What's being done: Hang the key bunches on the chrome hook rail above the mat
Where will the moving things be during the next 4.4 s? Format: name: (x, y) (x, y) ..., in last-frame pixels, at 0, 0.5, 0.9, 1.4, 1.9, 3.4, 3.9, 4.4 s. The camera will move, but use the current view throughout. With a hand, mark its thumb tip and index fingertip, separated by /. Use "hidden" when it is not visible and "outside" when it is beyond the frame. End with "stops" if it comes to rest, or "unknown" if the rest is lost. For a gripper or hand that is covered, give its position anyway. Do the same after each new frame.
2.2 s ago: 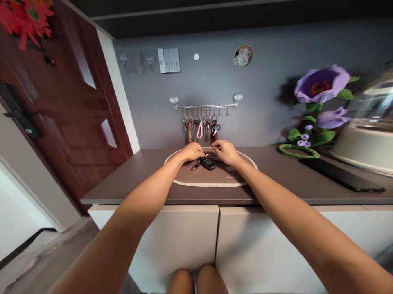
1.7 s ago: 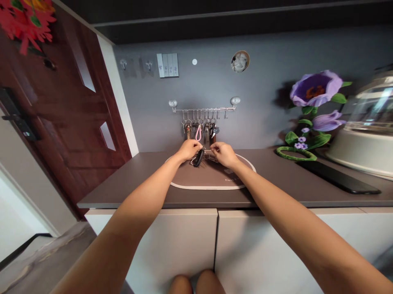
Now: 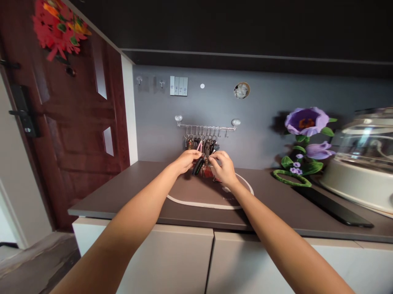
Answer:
key bunch with black fob and red tag: (202, 166) (211, 168) (215, 166) (222, 150) (221, 146) (220, 149) stops
left hand: (202, 155)/(203, 155) (209, 158)/(209, 159) (207, 156)/(207, 156) (207, 157)/(207, 158) (205, 158)/(206, 159) (206, 160)/(206, 162) (213, 170)/(213, 170) (216, 181)/(214, 182)
right hand: (211, 158)/(209, 159) (215, 153)/(214, 157) (219, 149)/(218, 154) (226, 137)/(225, 141) (226, 133)/(225, 136) (223, 140)/(222, 140) (225, 158)/(224, 156) (218, 172)/(217, 171)

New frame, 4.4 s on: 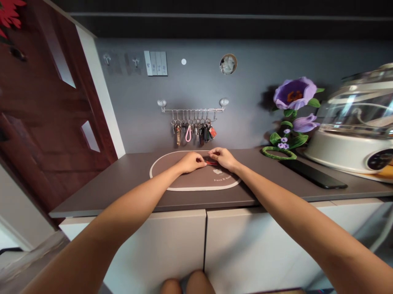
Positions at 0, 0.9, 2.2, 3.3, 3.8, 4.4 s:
small key bunch with red strap: (210, 163) (202, 155) (209, 151) (218, 126) (217, 129) (219, 126)
left hand: (207, 164)/(206, 165) (201, 149)/(202, 151) (202, 147)/(202, 151) (202, 154)/(200, 160) (200, 153)/(200, 158) (199, 154)/(187, 129)
right hand: (209, 155)/(209, 154) (206, 150)/(203, 150) (212, 145)/(211, 147) (219, 122)/(217, 120) (219, 125)/(217, 125) (219, 144)/(229, 126)

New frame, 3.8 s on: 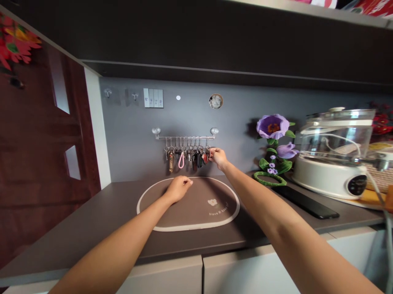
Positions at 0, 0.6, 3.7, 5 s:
key bunch with black fob and red tag: (202, 158) (202, 158) (197, 178) (208, 188)
key bunch with wooden pendant: (171, 162) (171, 162) (171, 178) hidden
key bunch with pink loop: (181, 160) (181, 160) (178, 180) (173, 202)
silver key bunch: (190, 156) (190, 156) (185, 180) hidden
dark key bunch with brown strap: (195, 162) (195, 162) (193, 187) hidden
left hand: (193, 182)/(192, 186) (191, 184)/(180, 157) (170, 167)/(173, 166) (154, 174)/(153, 200)
right hand: (210, 151)/(208, 151) (211, 172)/(220, 154) (197, 165)/(194, 169) (195, 174)/(192, 199)

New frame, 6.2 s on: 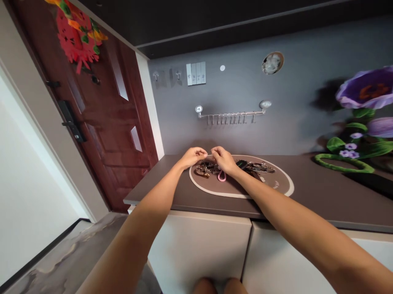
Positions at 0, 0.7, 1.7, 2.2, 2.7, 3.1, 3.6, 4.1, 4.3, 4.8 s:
key bunch with wooden pendant: (202, 171) (202, 172) (194, 162) (195, 161) (197, 163) (202, 158) (204, 140) (202, 134) (202, 135) (202, 139)
left hand: (208, 156)/(208, 156) (207, 166)/(208, 165) (203, 148)/(203, 151) (203, 147)/(203, 150) (206, 148)/(206, 150) (204, 147)/(205, 149) (199, 150)/(200, 154) (202, 151)/(202, 156) stops
right hand: (213, 151)/(211, 152) (211, 159)/(209, 159) (209, 158)/(206, 156) (207, 154)/(207, 155) (210, 151)/(209, 153) (212, 146)/(213, 148) (214, 127)/(214, 129) (212, 124)/(211, 124) (211, 125)/(210, 125) (211, 128)/(209, 129)

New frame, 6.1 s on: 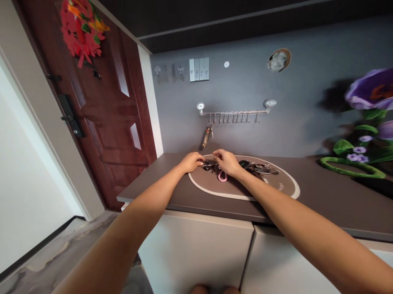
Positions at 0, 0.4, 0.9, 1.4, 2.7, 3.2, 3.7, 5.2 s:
small key bunch with black-headed key: (207, 165) (206, 165) (205, 163) (206, 158) (207, 155) (207, 157) (209, 158) (213, 127)
left hand: (203, 163)/(206, 161) (204, 162)/(206, 163) (203, 156)/(205, 160) (204, 149)/(206, 152) (204, 151)/(204, 156) (203, 153)/(201, 159) (207, 155)/(204, 161) (206, 158)/(207, 162)
right hand: (216, 158)/(211, 154) (214, 159)/(209, 157) (213, 159)/(209, 157) (209, 158)/(207, 156) (212, 152)/(210, 154) (211, 153)/(210, 155) (212, 151)/(211, 153) (218, 121)/(217, 122)

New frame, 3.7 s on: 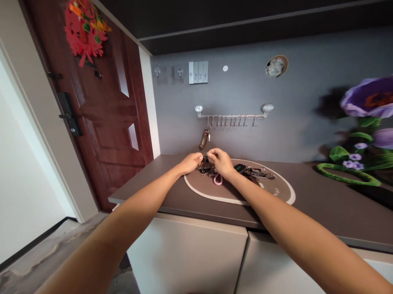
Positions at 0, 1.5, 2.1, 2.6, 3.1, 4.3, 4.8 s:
small key bunch with black-headed key: (205, 160) (210, 130) (210, 131) stops
left hand: (203, 157)/(200, 163) (202, 161)/(203, 164) (202, 161)/(204, 164) (202, 161)/(203, 165) (201, 160)/(202, 163) (202, 171)/(206, 169) (203, 164)/(203, 164)
right hand: (208, 153)/(208, 156) (215, 124)/(215, 125) (215, 125)/(214, 126) (215, 128)/(214, 130) unknown

